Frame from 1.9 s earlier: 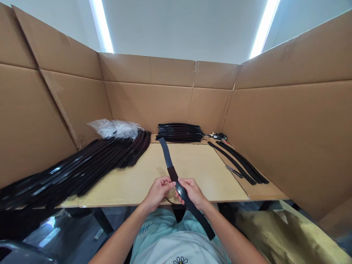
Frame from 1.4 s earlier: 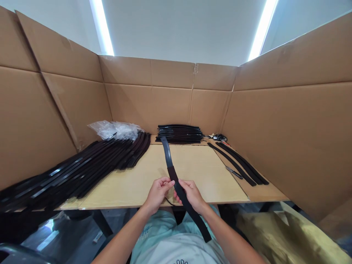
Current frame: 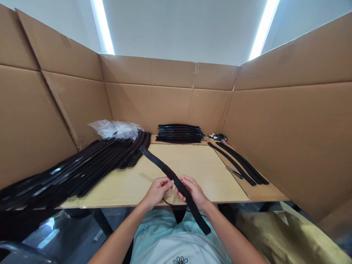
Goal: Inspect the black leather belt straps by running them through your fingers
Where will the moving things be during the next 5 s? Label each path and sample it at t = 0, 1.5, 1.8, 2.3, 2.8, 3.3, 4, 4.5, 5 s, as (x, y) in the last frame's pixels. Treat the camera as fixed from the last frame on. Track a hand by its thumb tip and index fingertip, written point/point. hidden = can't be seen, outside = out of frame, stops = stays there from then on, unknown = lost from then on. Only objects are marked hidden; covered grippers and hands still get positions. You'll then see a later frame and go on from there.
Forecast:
left hand: (176, 180)/(174, 191) (175, 181)/(171, 192) (174, 179)/(170, 188) (175, 183)/(172, 193) (174, 180)/(171, 188) (173, 178)/(171, 188) stops
right hand: (180, 180)/(177, 184) (178, 184)/(175, 186) (179, 183)/(175, 183) (175, 193)/(181, 187) (177, 189)/(176, 181) (180, 181)/(179, 183) (178, 184)/(180, 184) (176, 189)/(174, 182) (180, 182)/(177, 182)

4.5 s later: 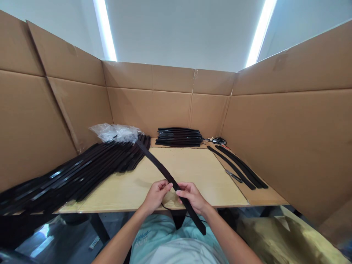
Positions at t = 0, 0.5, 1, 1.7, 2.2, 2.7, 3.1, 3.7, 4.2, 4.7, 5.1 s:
left hand: (174, 183)/(167, 192) (172, 182)/(167, 192) (175, 185)/(171, 197) (174, 187)/(173, 190) (175, 186)/(174, 191) (175, 187)/(175, 190) (175, 186)/(174, 191) (174, 186)/(167, 195) stops
right hand: (176, 193)/(174, 186) (179, 186)/(176, 186) (175, 198)/(179, 191) (176, 195)/(174, 188) (179, 186)/(180, 187) (177, 194)/(174, 186) (176, 200)/(174, 184) (174, 204)/(176, 192) (178, 190)/(179, 188) (179, 190)/(174, 184) (177, 193)/(173, 187)

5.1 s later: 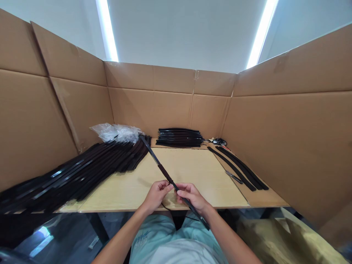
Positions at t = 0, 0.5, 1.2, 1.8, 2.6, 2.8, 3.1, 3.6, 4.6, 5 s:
right hand: (177, 193)/(173, 187) (179, 188)/(180, 188) (176, 205)/(177, 192) (178, 190)/(177, 185) (179, 189)/(176, 187) (176, 198)/(173, 187) (177, 195)/(178, 190) (179, 190)/(175, 186) (176, 201)/(175, 191) (179, 188)/(179, 187)

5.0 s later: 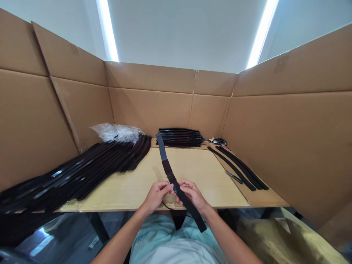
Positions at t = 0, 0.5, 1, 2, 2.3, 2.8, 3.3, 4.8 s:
right hand: (179, 187)/(179, 187) (176, 195)/(174, 184) (180, 186)/(178, 187) (179, 190)/(177, 184) (176, 194)/(176, 185) (180, 186)/(179, 187) (175, 200)/(178, 189) (177, 185)/(172, 191)

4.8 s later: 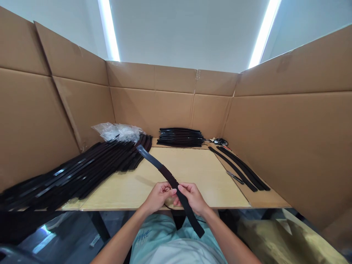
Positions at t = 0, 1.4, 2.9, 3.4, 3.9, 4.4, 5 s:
left hand: (178, 190)/(175, 194) (176, 190)/(174, 193) (177, 193)/(175, 191) (175, 186)/(170, 190) (176, 188)/(174, 189) (176, 188)/(170, 191) (174, 188)/(172, 187)
right hand: (178, 185)/(173, 191) (176, 184)/(173, 191) (173, 203)/(170, 191) (178, 189)/(172, 185) (176, 195)/(172, 182) (176, 192)/(180, 190) (177, 199)/(174, 190)

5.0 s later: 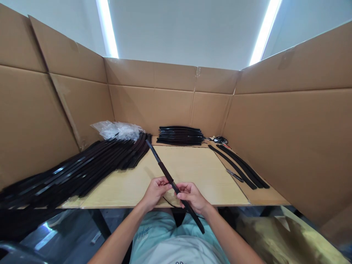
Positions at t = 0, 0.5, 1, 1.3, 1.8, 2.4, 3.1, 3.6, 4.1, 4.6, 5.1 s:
long curved black strap: (174, 186) (175, 187) (175, 184) (175, 184) (176, 185) (173, 189) (171, 191) (170, 193) (174, 189) (176, 186) (177, 186)
left hand: (174, 186)/(172, 185) (175, 187)/(171, 188) (174, 185)/(167, 188) (173, 184)/(165, 190) (173, 186)/(167, 191) (174, 188)/(175, 189) (173, 193)/(178, 190) (179, 189)/(177, 189) (174, 183)/(174, 184) (173, 183)/(169, 188) (175, 185)/(173, 188)
right hand: (177, 197)/(174, 188) (175, 199)/(176, 188) (178, 186)/(181, 187) (178, 182)/(179, 189) (180, 180)/(178, 190) (175, 193)/(181, 195) (174, 194)/(180, 196) (173, 196)/(178, 198) (176, 192)/(180, 194) (177, 185)/(182, 190) (177, 187)/(179, 185)

